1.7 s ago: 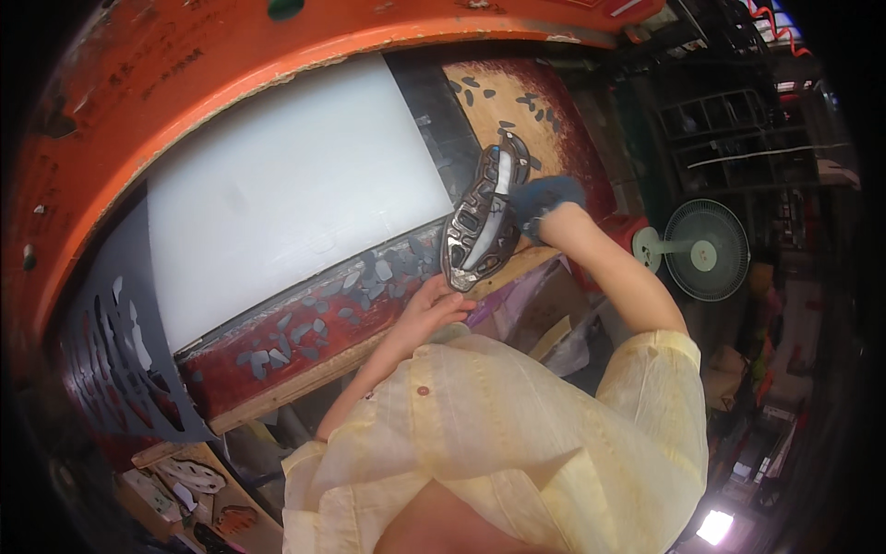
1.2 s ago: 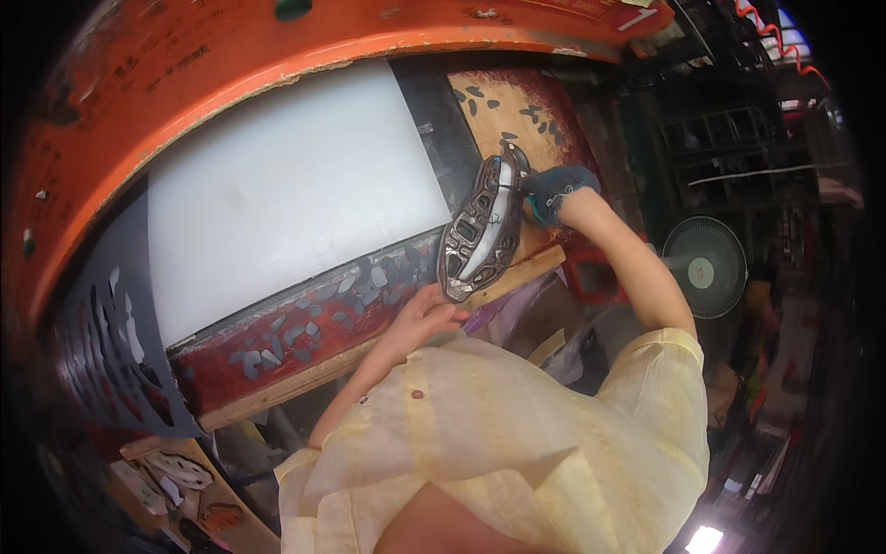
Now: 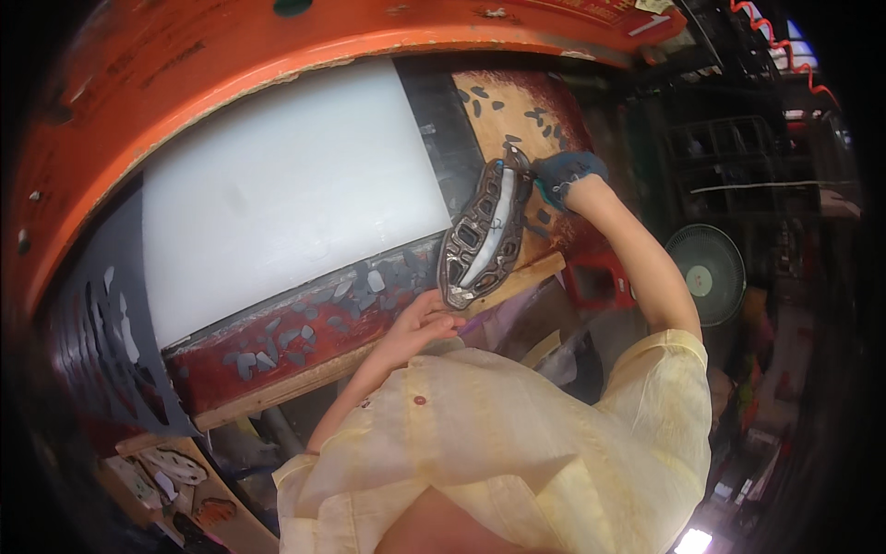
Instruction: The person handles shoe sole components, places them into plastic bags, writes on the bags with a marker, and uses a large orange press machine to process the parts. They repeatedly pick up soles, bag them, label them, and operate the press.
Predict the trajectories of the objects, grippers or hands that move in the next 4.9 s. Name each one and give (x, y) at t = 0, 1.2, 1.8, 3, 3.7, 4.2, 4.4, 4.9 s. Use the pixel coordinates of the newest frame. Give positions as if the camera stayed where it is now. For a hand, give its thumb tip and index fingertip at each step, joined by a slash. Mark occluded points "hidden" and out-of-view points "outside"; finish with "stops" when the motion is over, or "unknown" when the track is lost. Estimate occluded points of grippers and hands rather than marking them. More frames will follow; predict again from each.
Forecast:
metal sole cutting die with white backing: (485, 231) (491, 230) (493, 231) (490, 228) (487, 227) (486, 229) (482, 227) (504, 235)
teal-handled pliers: (537, 183) (549, 171) (564, 195) (577, 202) (585, 217) (567, 217) (548, 216) (583, 241)
left hand: (450, 319)/(452, 291) (452, 277)/(456, 268) (460, 275)/(460, 271) (459, 275)/(456, 268) (452, 270)/(454, 266) (457, 273)/(454, 268) (451, 267)/(446, 265) (467, 258)/(456, 241)
right hand: (545, 176)/(539, 174) (549, 179)/(547, 173) (562, 202)/(557, 195) (570, 198)/(566, 195) (576, 213)/(575, 206) (554, 218)/(560, 211) (545, 219)/(548, 217) (567, 221)/(566, 213)

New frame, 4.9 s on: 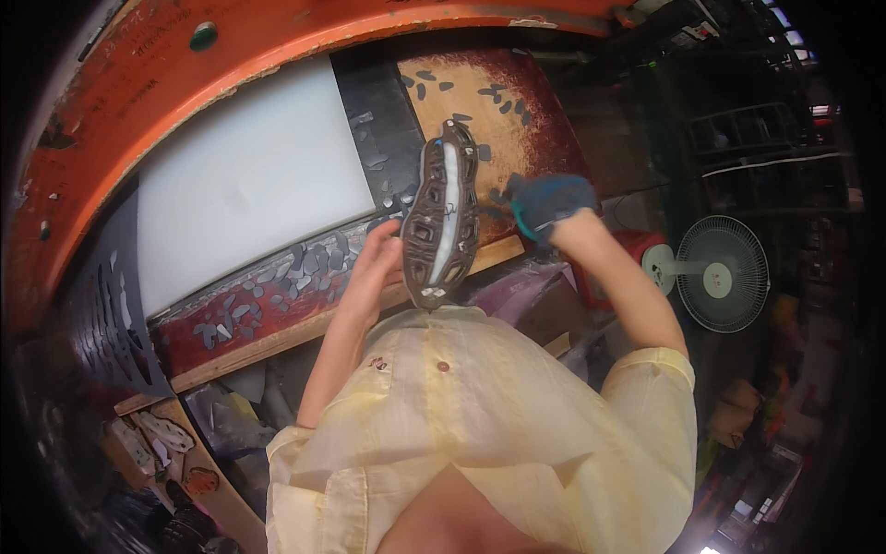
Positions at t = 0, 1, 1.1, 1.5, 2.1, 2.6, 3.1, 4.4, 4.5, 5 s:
metal sole cutting die with white backing: (442, 216) (438, 213) (437, 214) (439, 204) (317, 215) (221, 386) (251, 508) (260, 541) stops
teal-handled pliers: (514, 215) (483, 152) (479, 161) (490, 121) hidden hidden hidden hidden hidden hidden
left hand: (392, 239)/(396, 225) (395, 219)/(423, 233) (397, 219)/(428, 234) (415, 211)/(439, 213) (291, 260)/(321, 244) (232, 435)/(230, 402) (259, 516)/(262, 505) (201, 463)/(196, 467) stops
right hand: (519, 199)/(521, 191) (494, 153)/(493, 140) (486, 162)/(487, 151) (508, 132)/(502, 105) outside (220, 323)/(225, 350) (224, 413)/(233, 418) (187, 432)/(171, 411) (185, 434)/(169, 414) (172, 446)/(171, 437)

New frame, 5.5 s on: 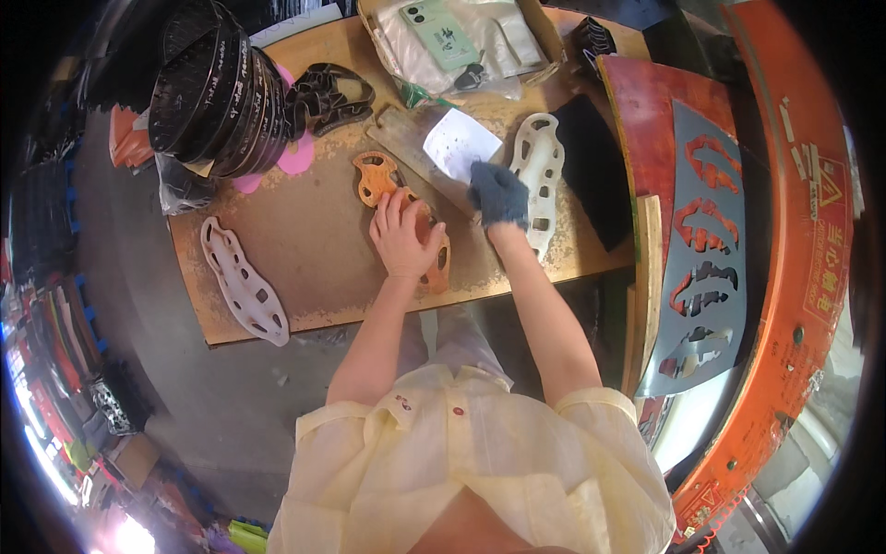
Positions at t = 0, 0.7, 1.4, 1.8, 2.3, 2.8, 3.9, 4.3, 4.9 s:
handwritten paper note: (461, 145) (622, 380) (669, 413) (670, 386) (673, 392) (669, 406) (634, 361) (430, 166) (431, 123)
left hand: (437, 222)/(419, 201) (639, 340)/(628, 324) (703, 348)/(662, 374) (704, 332)/(678, 360) (672, 372)/(669, 358) (656, 397)/(657, 378) (624, 359)/(598, 353) (415, 170)/(425, 180) (417, 117)/(418, 134)
right hand: (477, 171)/(472, 175) (651, 359)/(655, 324) (680, 393)/(682, 378) (693, 386)/(693, 375) (683, 382)/(687, 373) (685, 397)/(690, 384) (651, 351)/(658, 350) (556, 253)/(593, 238) (488, 189)/(548, 163)

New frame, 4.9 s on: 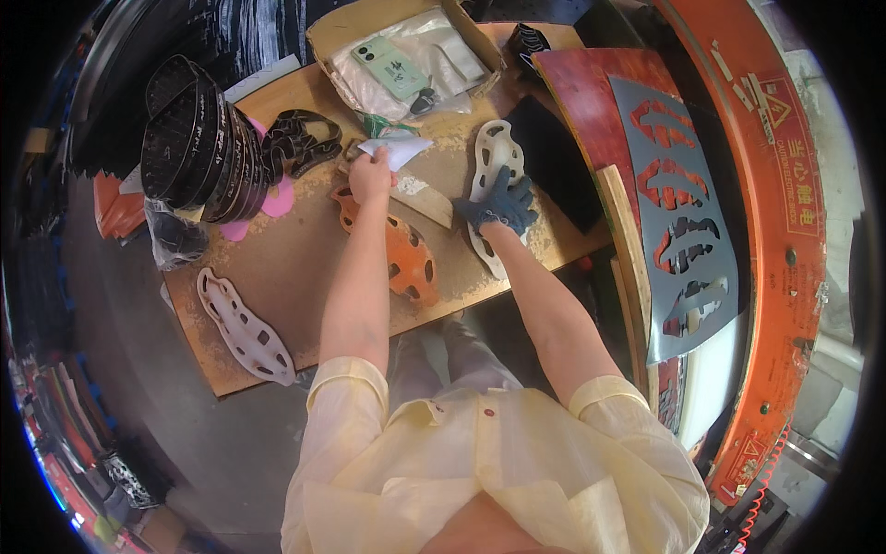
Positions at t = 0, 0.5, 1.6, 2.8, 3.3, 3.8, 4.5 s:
cream-backed sole cutting die: (496, 194) (568, 246) (729, 385) (717, 382) stops
pile of gray cut scraps: (671, 430) (671, 430) (671, 430) (673, 469) (670, 477) (661, 476) (658, 475)
left hand: (382, 148)/(386, 164) (381, 183)/(375, 174) (641, 371)/(645, 365) (646, 357)/(647, 356) (660, 371)/(659, 367) (668, 420)/(671, 418) (667, 422)/(667, 422)
right hand: (459, 201)/(509, 166) (568, 230)/(522, 213) (719, 346)/(728, 351) (658, 431)/(658, 430) (662, 464)/(664, 461) (652, 466)/(652, 464) (667, 457)/(672, 449)

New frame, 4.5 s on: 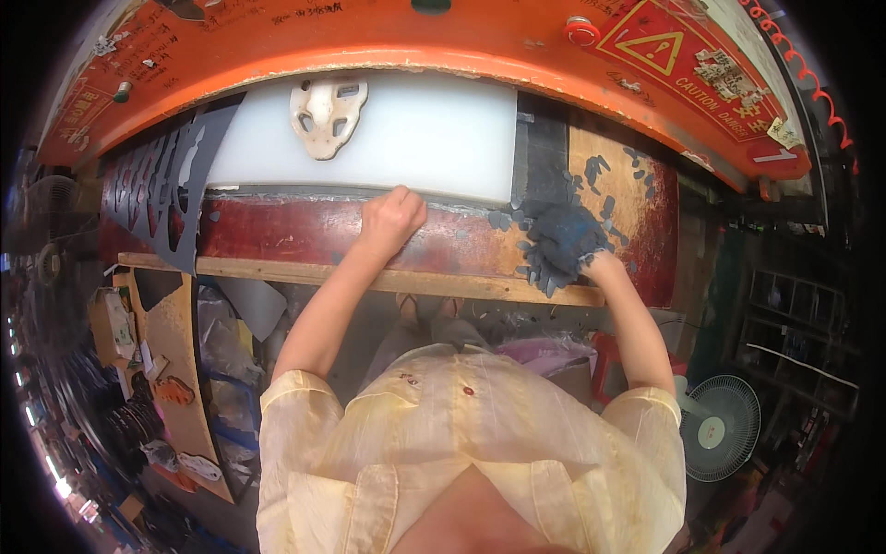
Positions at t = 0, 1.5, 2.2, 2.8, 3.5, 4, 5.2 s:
white cutting board: (367, 138) (365, 135) (365, 132) (365, 132) (365, 132) (365, 132) (389, 125)
left hand: (421, 204)/(414, 208) (431, 200)/(414, 203) (363, 217)/(358, 217) (392, 246)/(380, 253) (393, 257)/(385, 263) (391, 263)/(379, 269) (470, 208)/(514, 199)
right hand: (538, 209)/(536, 191) (492, 203)/(512, 178) (481, 218)/(485, 213) (465, 225)/(478, 225) (436, 200)/(432, 201) (457, 194)/(456, 195) (421, 240)/(421, 230)

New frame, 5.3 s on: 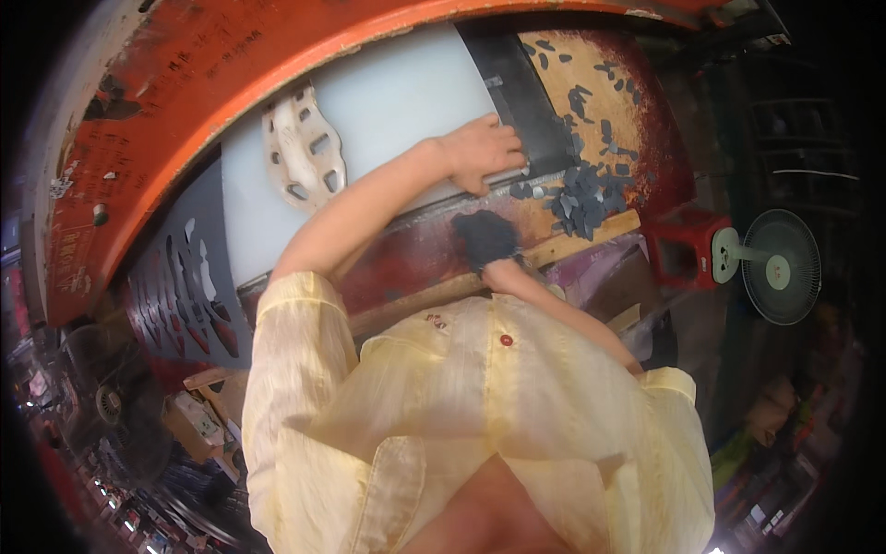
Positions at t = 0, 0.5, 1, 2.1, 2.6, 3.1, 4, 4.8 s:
pile of gray cut scraps: (586, 197) (586, 197) (566, 201) (653, 159) (634, 169) (634, 169) (631, 159) hidden
left hand: (479, 185)/(516, 162) (454, 222)/(469, 208) (474, 264)/(476, 254) (469, 260)/(471, 255) (442, 265)/(440, 259) (562, 158)/(540, 125) (616, 191)/(621, 132) (620, 59)/(594, 36)
right hand: (459, 240)/(454, 225) (547, 157)/(552, 147) (520, 163)/(514, 148) (600, 144)/(603, 137) (533, 85)/(526, 78) (554, 53)/(546, 42) (638, 192)/(650, 169) (668, 149)/(665, 144)

